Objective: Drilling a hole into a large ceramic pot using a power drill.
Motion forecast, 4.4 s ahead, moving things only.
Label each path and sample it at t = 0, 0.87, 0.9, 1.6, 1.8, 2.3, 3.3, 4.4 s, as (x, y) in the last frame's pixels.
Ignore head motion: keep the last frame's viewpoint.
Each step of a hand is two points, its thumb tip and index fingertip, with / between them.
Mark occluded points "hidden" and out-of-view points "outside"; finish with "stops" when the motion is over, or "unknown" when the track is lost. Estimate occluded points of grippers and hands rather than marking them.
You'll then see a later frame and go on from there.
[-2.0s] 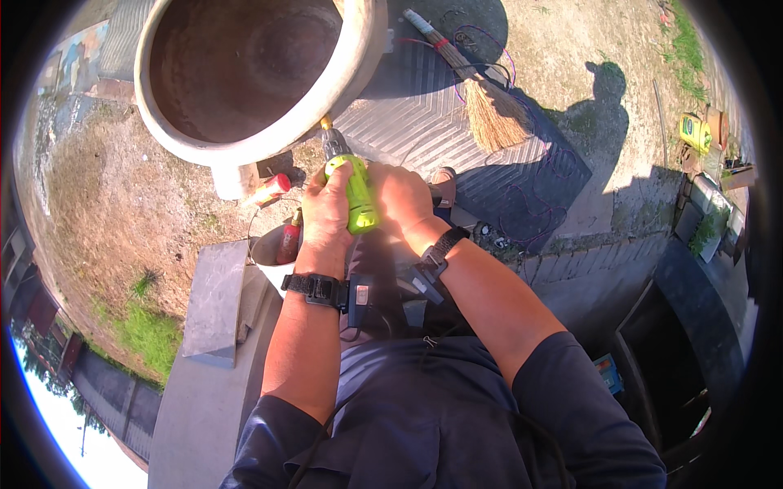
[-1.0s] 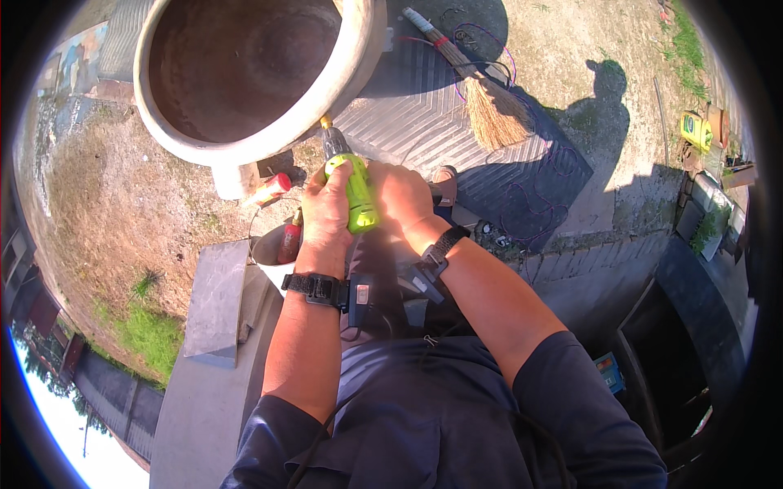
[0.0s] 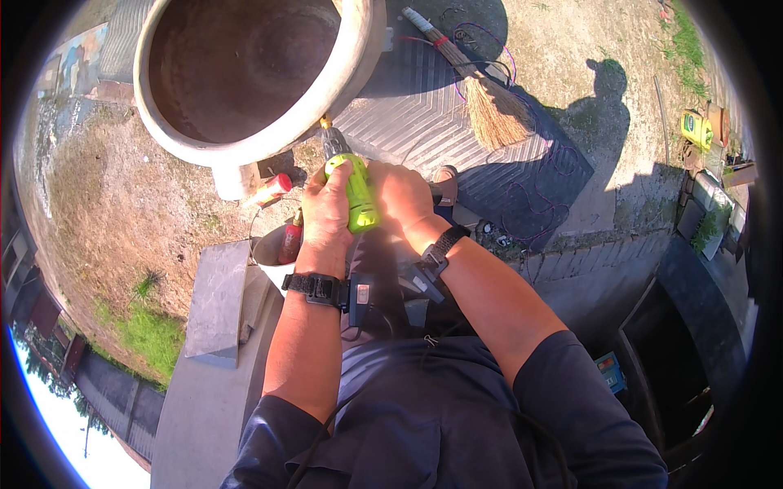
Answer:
lime green power drill: (355, 185) (357, 184) (357, 185) (347, 197) (349, 200) (347, 204) (348, 204) (359, 206)
left hand: (346, 164)/(352, 161) (346, 162)/(353, 161) (346, 162)/(352, 161) (293, 85)/(295, 104) (309, 83)/(311, 113) (309, 85)/(315, 112) (314, 77)/(311, 111) (317, 78)/(321, 102)
right hand: (376, 191)/(379, 188) (373, 188)/(376, 181) (372, 188)/(375, 180) (364, 197)/(372, 191) (360, 203)/(372, 193) (362, 212)/(372, 193) (361, 211)/(369, 192) (370, 215)/(375, 189)

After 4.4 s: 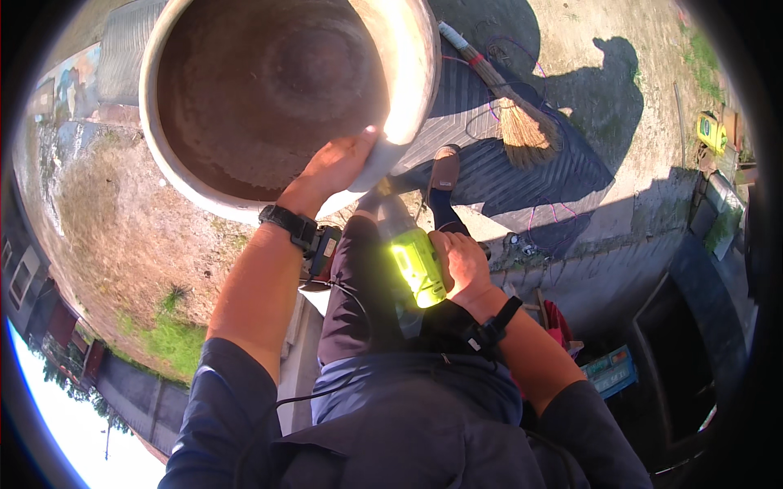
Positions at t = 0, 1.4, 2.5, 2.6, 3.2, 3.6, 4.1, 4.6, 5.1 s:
lime green power drill: (415, 258) (429, 210) (407, 228) stops
left hand: (368, 129)/(367, 145) (447, 239)/(395, 220) (429, 242)/(386, 224) stops
right hand: (425, 266)/(430, 242) (435, 231)/(440, 220) (426, 240)/(430, 226) stops

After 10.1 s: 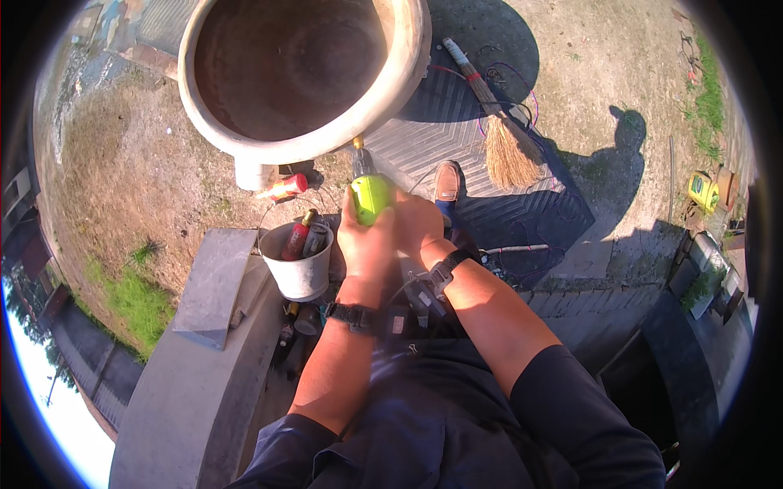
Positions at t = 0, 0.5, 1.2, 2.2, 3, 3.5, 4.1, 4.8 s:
left hand: (388, 209)/(351, 189) (387, 211)/(352, 189) (390, 208)/(356, 187) (389, 210)/(356, 186) (389, 210)/(356, 188) (388, 210)/(356, 186) (388, 210)/(356, 187) (381, 191)/(372, 187)

